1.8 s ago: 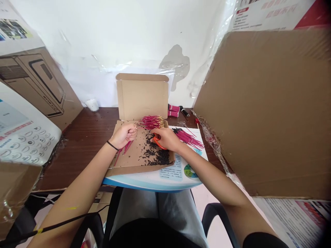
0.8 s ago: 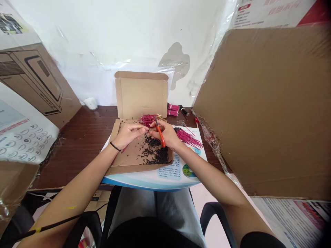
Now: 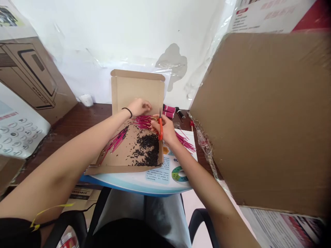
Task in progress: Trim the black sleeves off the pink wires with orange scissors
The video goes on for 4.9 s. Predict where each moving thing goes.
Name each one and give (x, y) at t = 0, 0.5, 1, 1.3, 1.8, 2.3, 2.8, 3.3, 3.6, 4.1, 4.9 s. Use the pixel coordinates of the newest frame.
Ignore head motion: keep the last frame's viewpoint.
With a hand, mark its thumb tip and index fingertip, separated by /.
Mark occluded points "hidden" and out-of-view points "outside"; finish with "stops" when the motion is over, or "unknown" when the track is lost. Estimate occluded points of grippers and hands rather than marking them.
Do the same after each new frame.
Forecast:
orange-handled scissors: (161, 125) (154, 132) (152, 134) (152, 134) (149, 135) (149, 136) (154, 132) stops
pink wire with black sleeve: hidden hidden hidden hidden (111, 134) (110, 130) (141, 136) (139, 139) (139, 141) stops
left hand: (149, 110)/(151, 111) (119, 130)/(120, 133) (107, 149)/(105, 150) (110, 146)/(103, 151) (109, 139)/(108, 139) (111, 131)/(110, 135) (143, 138)/(140, 139) (144, 138)/(144, 127) stops
right hand: (149, 122)/(153, 118) (143, 128)/(145, 126) (143, 130)/(144, 128) (142, 132)/(143, 130) (139, 136)/(140, 132) (139, 135)/(140, 132) (141, 131)/(144, 123) (140, 132)/(146, 124) (138, 133)/(144, 124) (138, 134)/(143, 124) (139, 134)/(140, 122)

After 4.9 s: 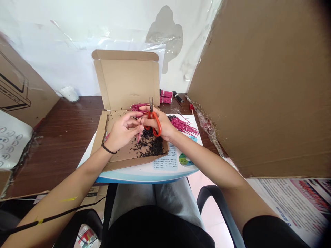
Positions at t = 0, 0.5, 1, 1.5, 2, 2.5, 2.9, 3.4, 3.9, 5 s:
orange-handled scissors: (153, 118) (153, 119) (174, 112) (156, 120) (150, 126) (148, 127) (148, 127) (147, 128) (152, 120) (172, 116)
pink wire with black sleeve: hidden hidden (124, 135) (125, 135) (130, 116) (131, 116) (132, 119) (132, 121) (138, 126) hidden
left hand: (148, 127)/(142, 116) (146, 124)/(143, 115) (128, 118)/(127, 124) (131, 136)/(128, 137) (133, 115)/(133, 115) (135, 115)/(136, 118) (139, 118)/(139, 120) (139, 120)/(140, 124) (134, 117)/(135, 117) (119, 110)/(124, 119)
right hand: (139, 122)/(138, 109) (138, 123)/(138, 111) (173, 110)/(171, 110) (156, 116)/(150, 111) (140, 124)/(148, 124) (139, 127)/(145, 122) (138, 128)/(143, 121) (138, 127)/(144, 124) (139, 120)/(141, 117) (175, 113)/(172, 113)

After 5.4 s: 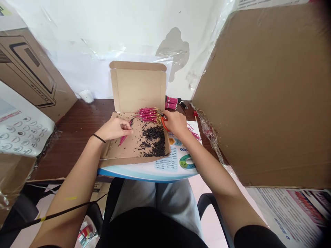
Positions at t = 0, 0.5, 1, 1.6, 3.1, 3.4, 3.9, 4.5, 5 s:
orange-handled scissors: (163, 121) (157, 123) (153, 130) (152, 129) (151, 130) (151, 130) (158, 124) (156, 126) (154, 130)
pink wire with black sleeve: hidden (129, 125) (142, 122) (142, 125) (137, 130) (136, 132) (140, 132) (142, 129) (140, 130)
left hand: (132, 131)/(128, 132) (130, 129)/(129, 131) (146, 122)/(140, 123) (145, 121)/(141, 121) (145, 121)/(144, 126) (145, 122)/(142, 128) (146, 123)/(144, 121) (145, 123)/(143, 120) (145, 122)/(140, 118)
right hand: (165, 116)/(163, 115) (157, 120)/(155, 116) (141, 132)/(143, 122) (140, 133)/(142, 123) (147, 127)/(155, 132) (147, 128)/(156, 132) (145, 120)/(147, 122) (143, 122)/(145, 126) (146, 127)/(153, 131)

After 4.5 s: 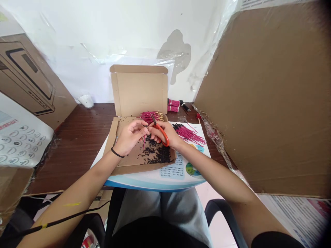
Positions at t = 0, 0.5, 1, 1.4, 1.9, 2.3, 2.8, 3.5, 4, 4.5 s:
orange-handled scissors: (160, 131) (158, 135) (156, 135) (155, 134) (155, 137) (154, 136) stops
pink wire with black sleeve: (146, 135) (143, 136) (142, 136) (141, 136) (143, 132) (142, 130) stops
left hand: (149, 129)/(146, 125) (149, 128)/(143, 123) (150, 128)/(143, 122) (150, 128)/(142, 125) (149, 128)/(143, 128) (148, 129)/(145, 129) (146, 126)/(143, 132) (146, 125)/(142, 129) (142, 124)/(142, 131) (144, 125)/(140, 126)
right hand: (146, 128)/(149, 131) (149, 133)/(157, 136) (147, 134)/(159, 137) (147, 134)/(158, 137) (144, 135)/(155, 138) (145, 134)/(155, 138) (143, 135)/(149, 134) (144, 134)/(150, 134) (144, 136)/(150, 134) (144, 133)/(151, 133)

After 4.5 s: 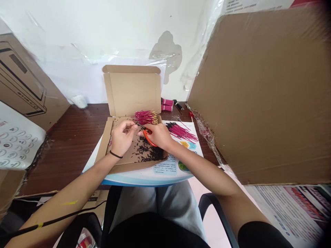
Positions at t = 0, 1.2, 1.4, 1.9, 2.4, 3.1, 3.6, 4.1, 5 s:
orange-handled scissors: (146, 134) (147, 134) (148, 134) (149, 134) (156, 128) (169, 116) (155, 132) stops
left hand: (137, 125)/(134, 125) (138, 125)/(138, 132) (139, 124)/(139, 133) (140, 124)/(139, 128) (140, 126)/(139, 131) (144, 130)/(142, 136) (136, 125)/(139, 126) (141, 129)/(141, 131) (141, 133)/(140, 133)
right hand: (138, 132)/(145, 132) (139, 133)/(143, 127) (139, 133)/(143, 127) (140, 132)/(144, 127) (144, 124)/(146, 121) (157, 112)/(157, 107) (152, 131)/(145, 128) (153, 126)/(150, 124) (149, 130)/(151, 127)

